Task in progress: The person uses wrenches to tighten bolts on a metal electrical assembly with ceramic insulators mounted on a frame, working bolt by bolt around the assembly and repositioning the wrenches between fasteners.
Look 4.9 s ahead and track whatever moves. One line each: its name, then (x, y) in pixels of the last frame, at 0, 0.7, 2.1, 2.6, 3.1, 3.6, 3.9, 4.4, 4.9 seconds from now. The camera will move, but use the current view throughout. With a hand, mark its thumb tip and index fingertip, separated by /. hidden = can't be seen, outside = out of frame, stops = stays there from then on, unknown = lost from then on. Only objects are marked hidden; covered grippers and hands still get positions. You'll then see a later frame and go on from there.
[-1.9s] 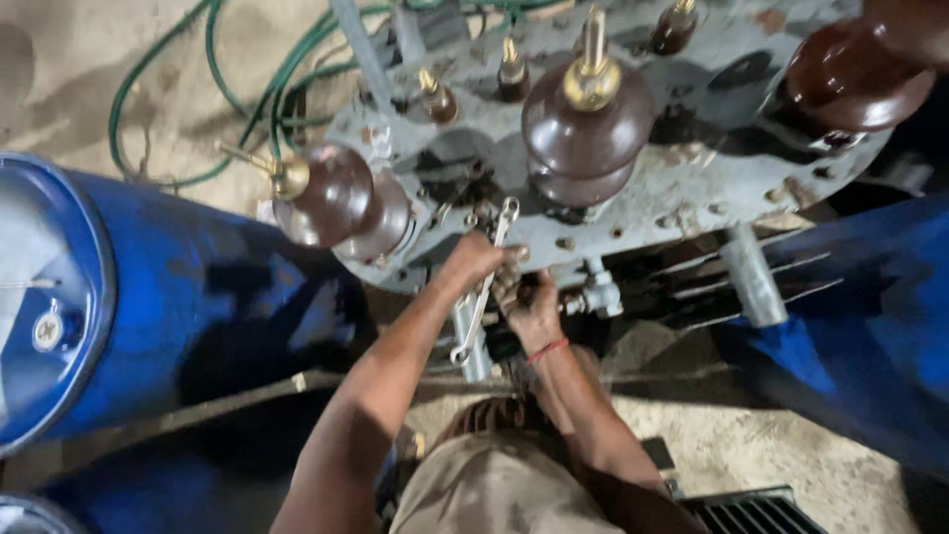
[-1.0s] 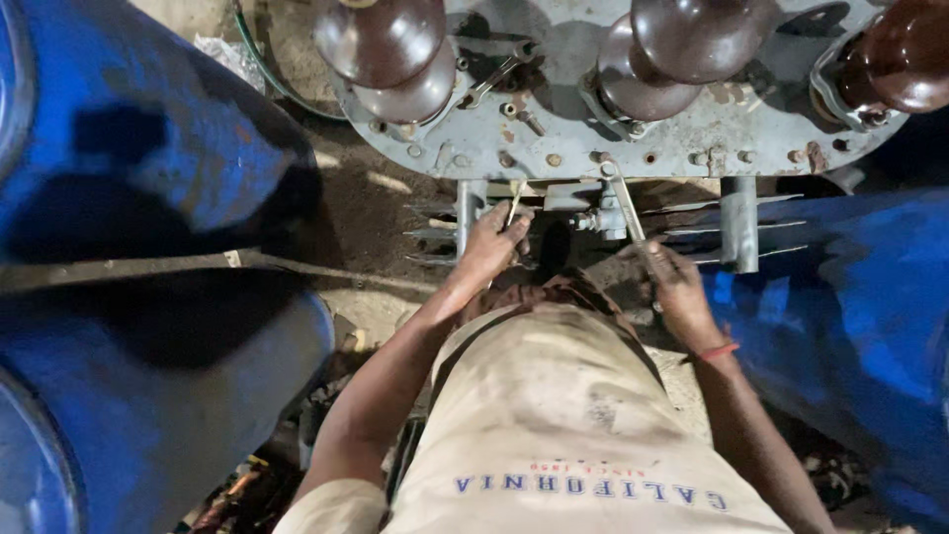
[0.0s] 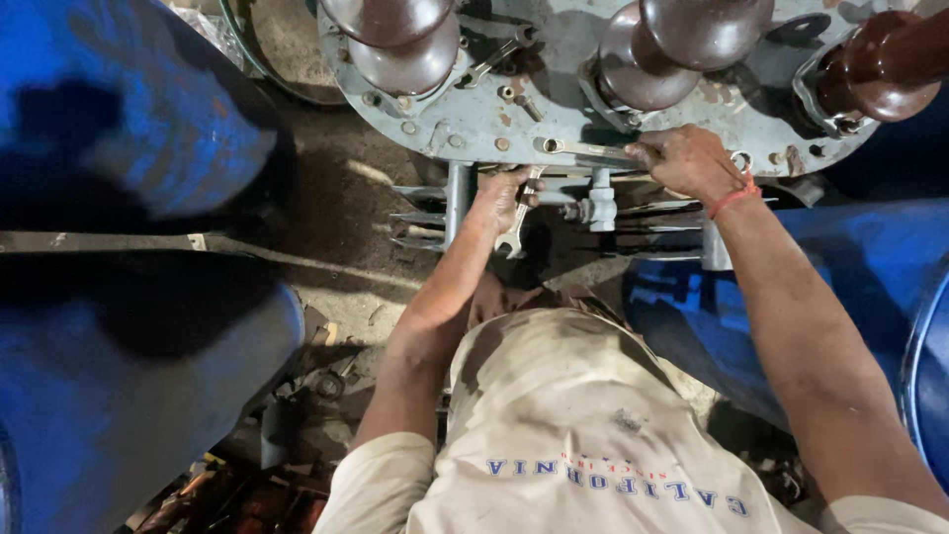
long silver ring spanner: (611, 153) (608, 165) (613, 156) (560, 222) (612, 195) (622, 177) (575, 230) (535, 247) (606, 198)
short silver open-ended wrench: (522, 212) (545, 215) (541, 212) (533, 224) (530, 224) (533, 223) (531, 225) (528, 229) (524, 232)
left hand: (531, 163)/(535, 155) (546, 155)/(548, 153) (557, 144)/(552, 147) (552, 151)/(549, 155) (550, 154)/(546, 159) (557, 152)/(550, 159) (554, 161)/(550, 165) (548, 157)/(536, 164) (544, 158)/(540, 163)
right hand: (632, 151)/(640, 151) (632, 171)/(636, 171) (622, 167)/(628, 172) (561, 262)/(564, 277) (632, 222)/(626, 227) (673, 198)/(673, 207) (567, 268)/(568, 282) (577, 249)/(573, 262) (631, 217)/(624, 237)

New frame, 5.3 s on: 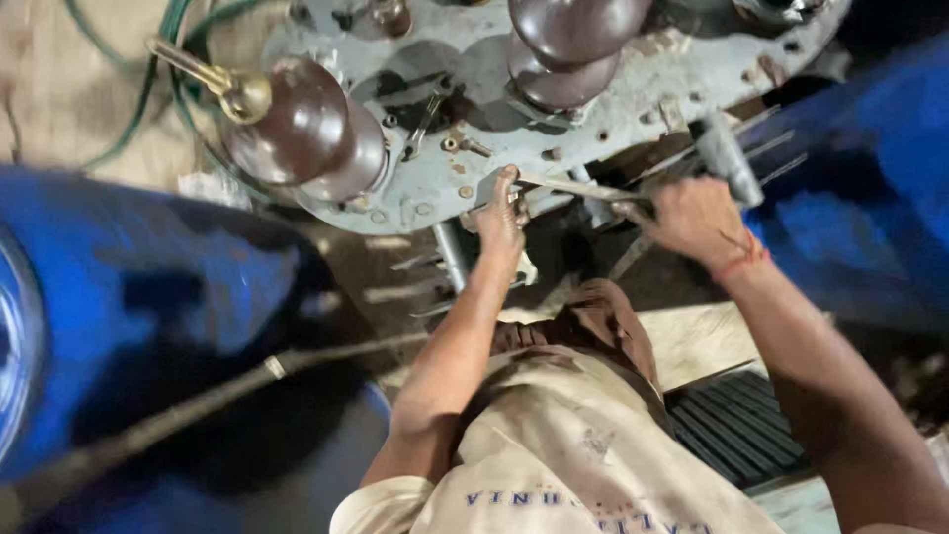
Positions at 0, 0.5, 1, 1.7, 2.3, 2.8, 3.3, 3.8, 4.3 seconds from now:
long silver ring spanner: (578, 190) (570, 242) (597, 189) (612, 202) (597, 226) (595, 194) (604, 193) (579, 216) (594, 189)
short silver open-ended wrench: (522, 245) (533, 246) (532, 248) (534, 258) (527, 258) (525, 251) (523, 269) (522, 248) (519, 273)
left hand: (510, 167)/(509, 171) (527, 176)/(531, 182) (530, 169)/(536, 174) (535, 183)/(541, 190) (528, 185)/(540, 198) (531, 167)/(533, 196) (524, 191)/(531, 217) (520, 167)/(541, 169) (520, 199)/(527, 210)
right hand: (628, 223)/(666, 215) (585, 281)/(610, 283) (637, 228)/(677, 226) (642, 223)/(673, 214) (629, 259)/(668, 262) (617, 226)/(683, 225) (647, 217)/(696, 207) (593, 242)/(651, 252) (643, 202)/(689, 181)

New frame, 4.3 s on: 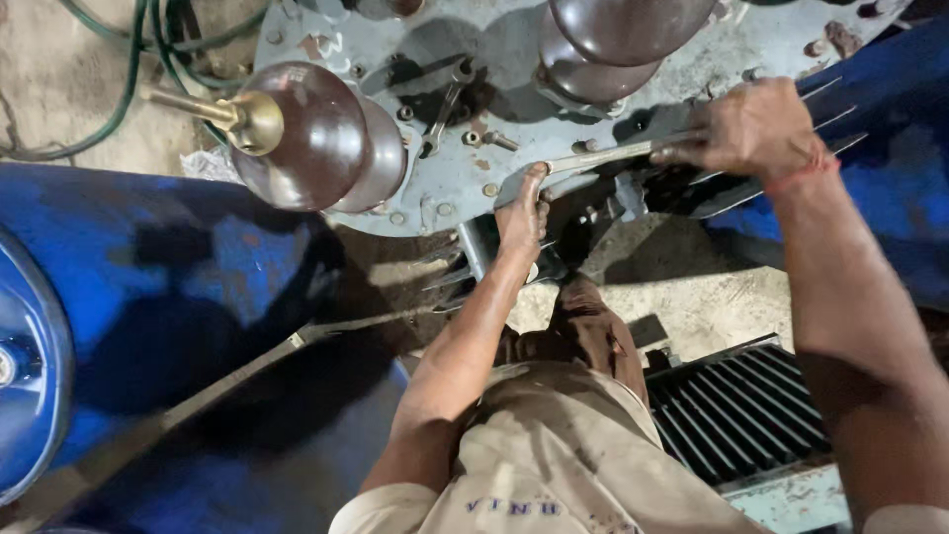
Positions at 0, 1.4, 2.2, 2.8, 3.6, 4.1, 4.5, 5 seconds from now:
long silver ring spanner: (615, 154) (662, 173) (657, 137) (635, 128) (565, 87) stops
short silver open-ended wrench: (535, 245) (582, 228) (588, 226) (614, 210) (610, 187) (605, 183) stops
left hand: (537, 167)/(544, 178) (565, 164)/(584, 170) (568, 159)/(571, 158) (586, 146)/(589, 149) (582, 99)/(590, 103) (568, 112)/(573, 109) (559, 109)/(560, 114) (571, 111)/(575, 112)
right hand: (668, 168)/(718, 144) (705, 200)/(702, 217) (696, 152)/(703, 169) (660, 162)/(680, 151) (592, 111)/(615, 91) stops

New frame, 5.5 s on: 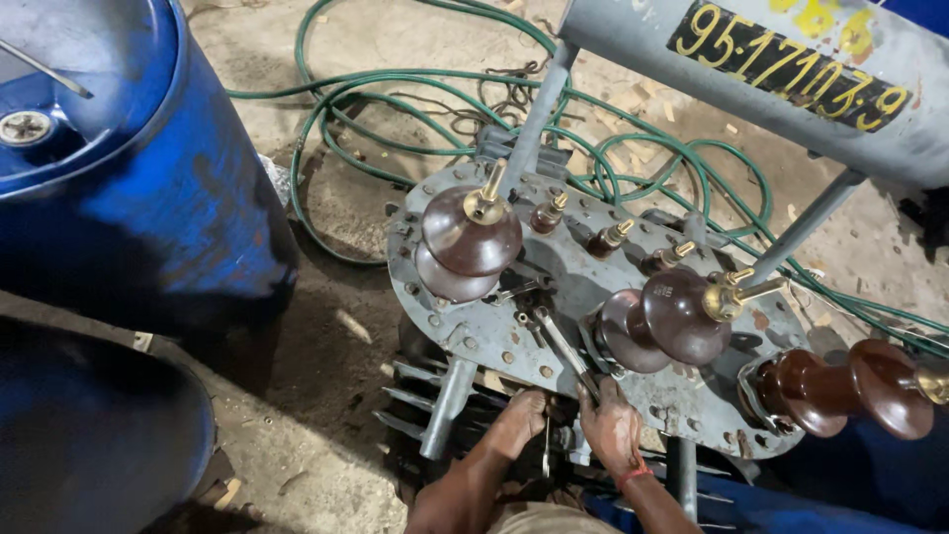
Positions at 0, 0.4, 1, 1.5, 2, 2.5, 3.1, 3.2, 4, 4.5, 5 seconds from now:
long silver ring spanner: (565, 352) (569, 351) (567, 350) (569, 351) (567, 350) (568, 353) (566, 353) (567, 351) (548, 442) (562, 452) (617, 455)
short silver open-ended wrench: (547, 442) (547, 440) (546, 438) (547, 439) (547, 441) (545, 442) (543, 441) (543, 439) (536, 467) (520, 465) (511, 446)
left hand: (564, 376)/(563, 376) (560, 377)/(561, 376) (557, 368)/(556, 371) (562, 379)/(559, 377) (549, 369)/(554, 378) (562, 380)/(561, 379) (563, 380)/(560, 381) (558, 376)/(558, 378) (516, 407)/(539, 420) (498, 420)/(533, 429) (527, 419)/(531, 413)
right hand: (582, 388)/(597, 385) (582, 387)/(597, 385) (581, 385)/(595, 380) (580, 384)/(596, 383) (581, 387)/(595, 382) (581, 387)/(596, 384) (578, 387)/(595, 386) (578, 386)/(594, 382) (549, 492)/(547, 495) (585, 481)/(567, 498) (634, 492)/(624, 499)

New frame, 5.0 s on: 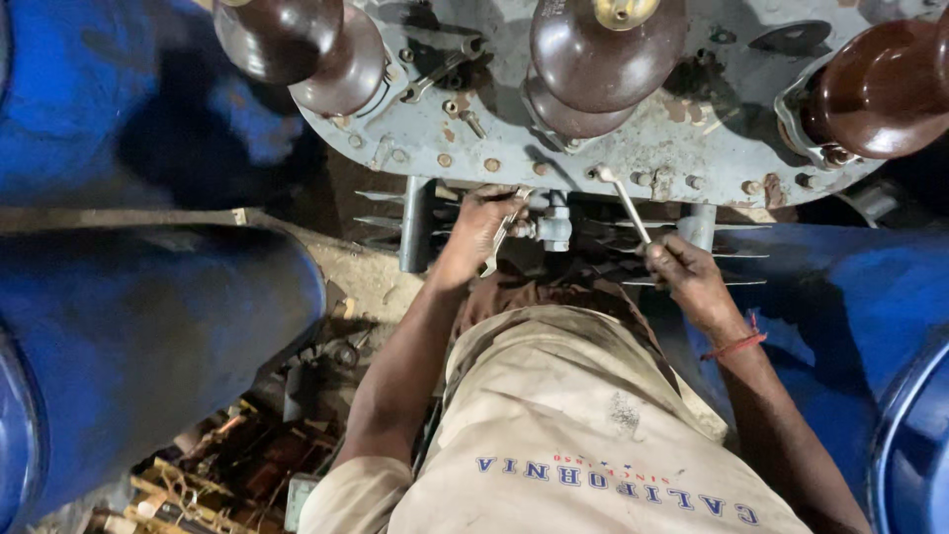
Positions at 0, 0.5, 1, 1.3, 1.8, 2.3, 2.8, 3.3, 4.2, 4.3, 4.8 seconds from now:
long silver ring spanner: (633, 217) (610, 189) (574, 220) (628, 155) (613, 182) (585, 204) (577, 209) (580, 170) (597, 179) (603, 178) (611, 169)
short silver open-ended wrench: (504, 231) (517, 221) (543, 236) (544, 225) (539, 225) (533, 232) (529, 229) (515, 226) (519, 232) (524, 230) (529, 227)
left hand: (517, 201)/(523, 194) (543, 180)/(559, 180) (569, 160)/(561, 159) (573, 156)/(567, 160) (571, 151)/(563, 159) (558, 159)/(555, 159) (552, 162)/(550, 160) (544, 154)/(539, 156) (544, 161)/(536, 162) (551, 155)/(542, 165) (554, 154)/(550, 165)
right hand: (650, 251)/(643, 259) (630, 201)/(638, 201) (588, 251)/(584, 265) (659, 159)/(679, 154) (625, 200)/(635, 196) (598, 236)/(602, 232) (592, 240)/(599, 247) (607, 172)/(635, 175) (645, 200)/(679, 191) (641, 210)/(687, 207) (665, 206)/(684, 190)

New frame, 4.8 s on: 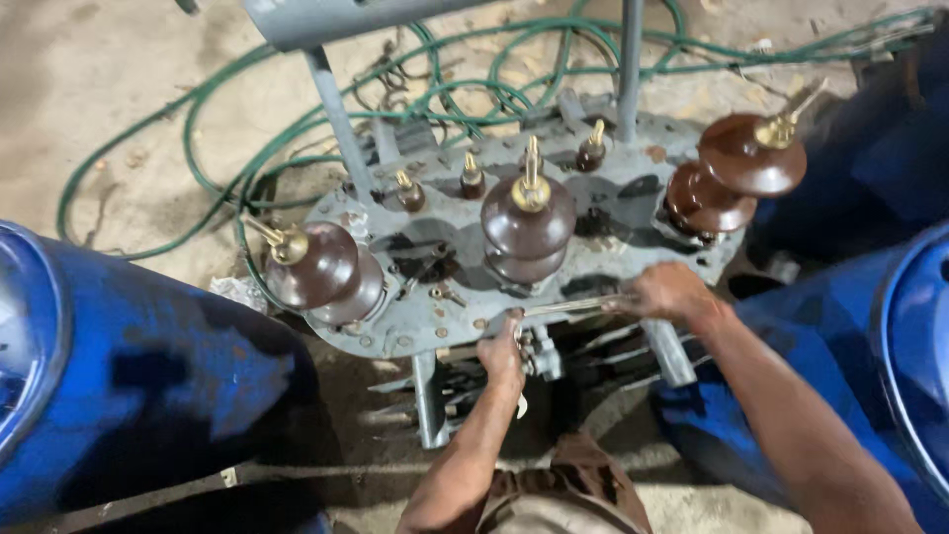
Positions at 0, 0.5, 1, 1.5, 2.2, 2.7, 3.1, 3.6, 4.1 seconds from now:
long silver ring spanner: (565, 307) (550, 360) (553, 315) (549, 349) (553, 342) (561, 308) (556, 306) (553, 353) (468, 388)
short silver open-ended wrench: (520, 375) (516, 372) (509, 383) (502, 383) (508, 374) (511, 392) (502, 387) (505, 384) (469, 404)
left hand: (518, 311)/(517, 320) (512, 305)/(506, 314) (505, 312)/(500, 316) (501, 314)/(500, 315) (500, 307)/(495, 319) (507, 327)/(503, 334) (501, 312)/(498, 322) (486, 302)/(495, 315) (445, 361)/(463, 367)
right hand: (617, 320)/(626, 305) (582, 398)/(602, 406) (596, 312)/(624, 300) (575, 383)/(605, 388) (577, 365)/(613, 373) (598, 309)/(630, 287) (589, 305)/(627, 294) (583, 393)/(614, 408) (512, 364)/(528, 370)

